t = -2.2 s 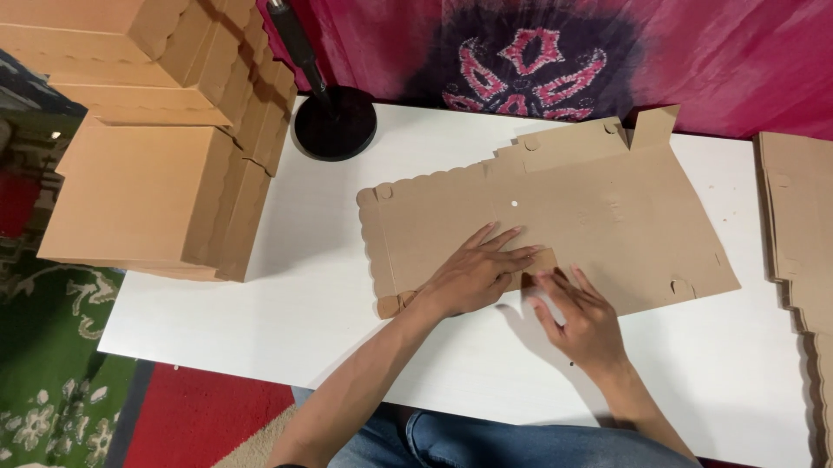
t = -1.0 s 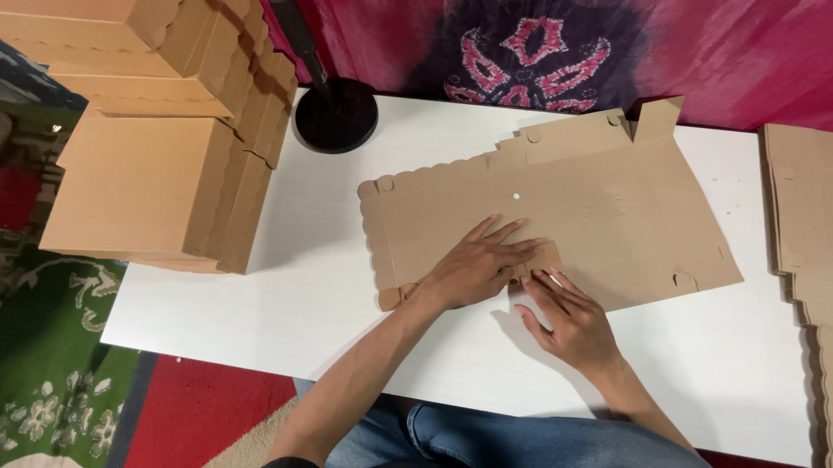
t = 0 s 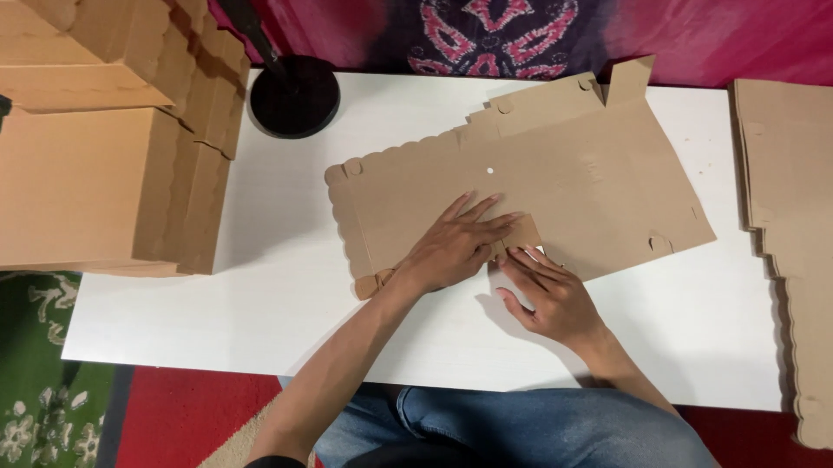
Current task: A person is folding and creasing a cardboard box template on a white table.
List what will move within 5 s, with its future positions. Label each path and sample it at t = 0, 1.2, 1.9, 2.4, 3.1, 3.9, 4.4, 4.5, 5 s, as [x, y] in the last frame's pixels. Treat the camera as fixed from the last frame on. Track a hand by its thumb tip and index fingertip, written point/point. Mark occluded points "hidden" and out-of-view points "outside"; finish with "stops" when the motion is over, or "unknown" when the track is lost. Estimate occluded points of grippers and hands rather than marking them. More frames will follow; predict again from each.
right hand: [500, 287]/[499, 260] [521, 267]/[521, 251] [510, 278]/[504, 259] [553, 261]/[545, 254] [547, 266]/[540, 257] [550, 261]/[543, 252] stops

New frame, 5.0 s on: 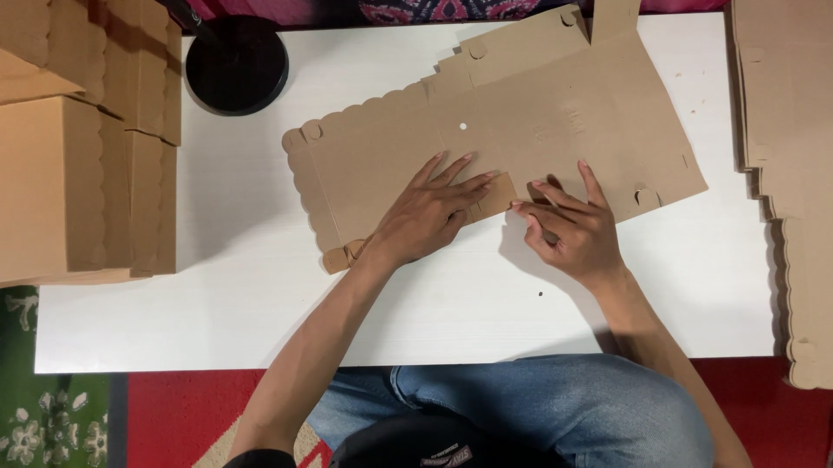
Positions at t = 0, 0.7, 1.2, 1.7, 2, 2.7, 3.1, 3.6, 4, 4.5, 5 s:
left hand: [465, 210]/[490, 190] [463, 210]/[489, 190] [464, 209]/[489, 189] [463, 209]/[486, 190] [463, 207]/[486, 188] [467, 209]/[488, 189] [484, 213]/[485, 190] [507, 213]/[483, 150] [485, 215]/[469, 146] [482, 214]/[477, 146] [488, 210]/[488, 142]
right hand: [530, 215]/[522, 211] [516, 221]/[510, 215] [514, 223]/[509, 215] [498, 229]/[489, 223] [502, 225]/[496, 219] [498, 233]/[488, 224] [525, 207]/[513, 198] stops

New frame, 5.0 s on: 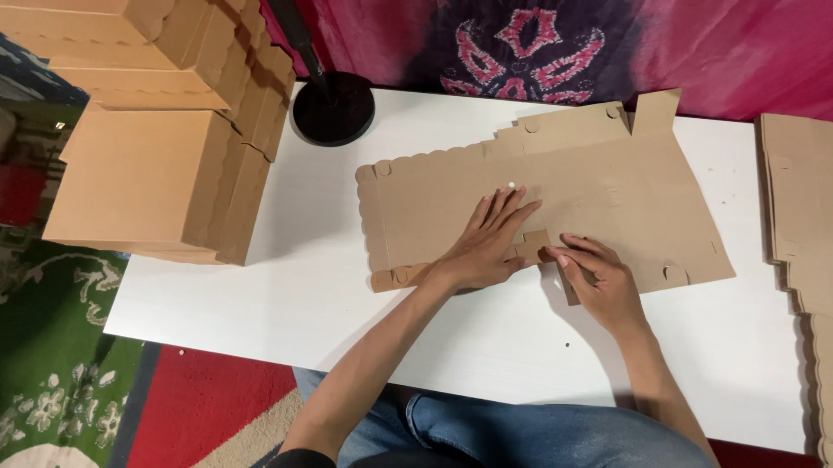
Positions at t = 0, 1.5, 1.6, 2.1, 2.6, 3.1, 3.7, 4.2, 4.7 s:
left hand: [529, 260]/[535, 203] [521, 263]/[534, 197] [519, 264]/[534, 198] [520, 267]/[537, 204] [520, 265]/[538, 204] [518, 265]/[536, 203] [516, 266]/[536, 205] stops
right hand: [560, 259]/[553, 251] [526, 257]/[571, 202] [532, 259]/[581, 203] [536, 259]/[608, 198] [522, 259]/[586, 196] [535, 256]/[604, 197] [527, 262]/[593, 196] [530, 260]/[595, 197] [526, 262]/[590, 201]

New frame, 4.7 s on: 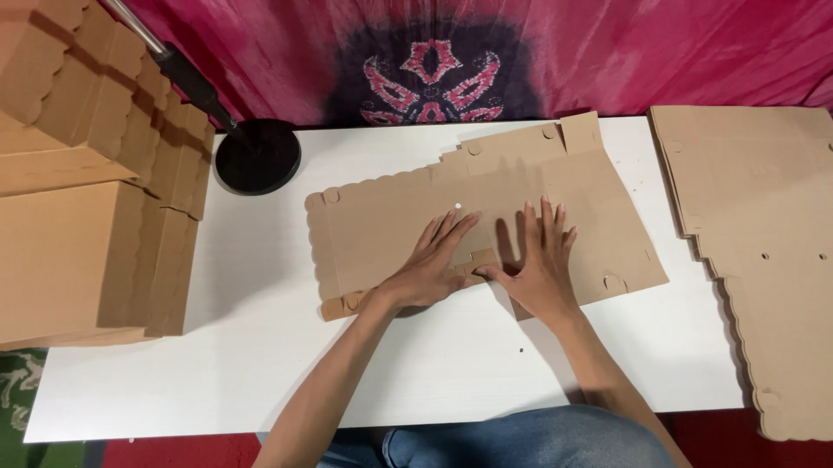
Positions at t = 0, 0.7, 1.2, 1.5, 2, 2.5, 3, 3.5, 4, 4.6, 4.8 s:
left hand: [459, 285]/[468, 221] [469, 282]/[459, 218] [465, 284]/[451, 216] [466, 285]/[450, 215] [463, 287]/[448, 216] [461, 287]/[448, 216] [462, 285]/[447, 213] [463, 285]/[449, 213] [459, 282]/[446, 213] [463, 280]/[454, 213] [461, 276]/[457, 213]
right hand: [477, 272]/[526, 202] [480, 269]/[530, 198] [471, 274]/[512, 199] [470, 278]/[508, 201] [471, 280]/[505, 204] [477, 274]/[517, 198] [480, 270]/[520, 194] [471, 272]/[499, 200] [484, 272]/[527, 191] [479, 277]/[516, 197] [477, 275]/[513, 195]

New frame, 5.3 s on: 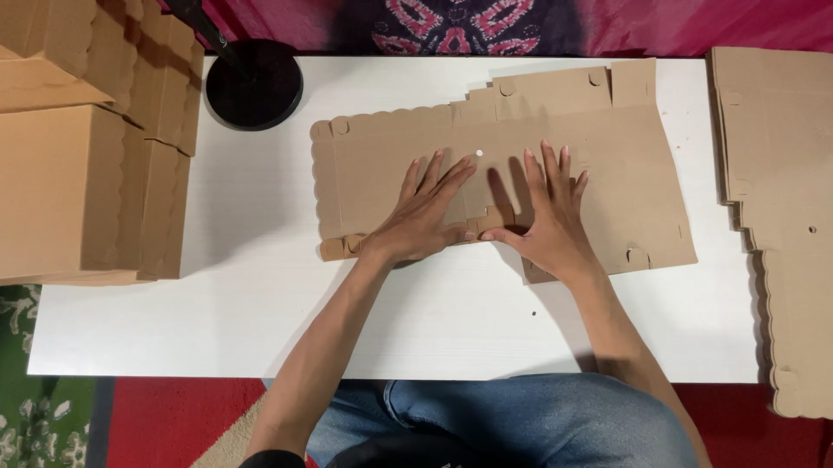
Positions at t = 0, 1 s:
right hand: [480, 238]/[525, 150] [494, 239]/[545, 150]

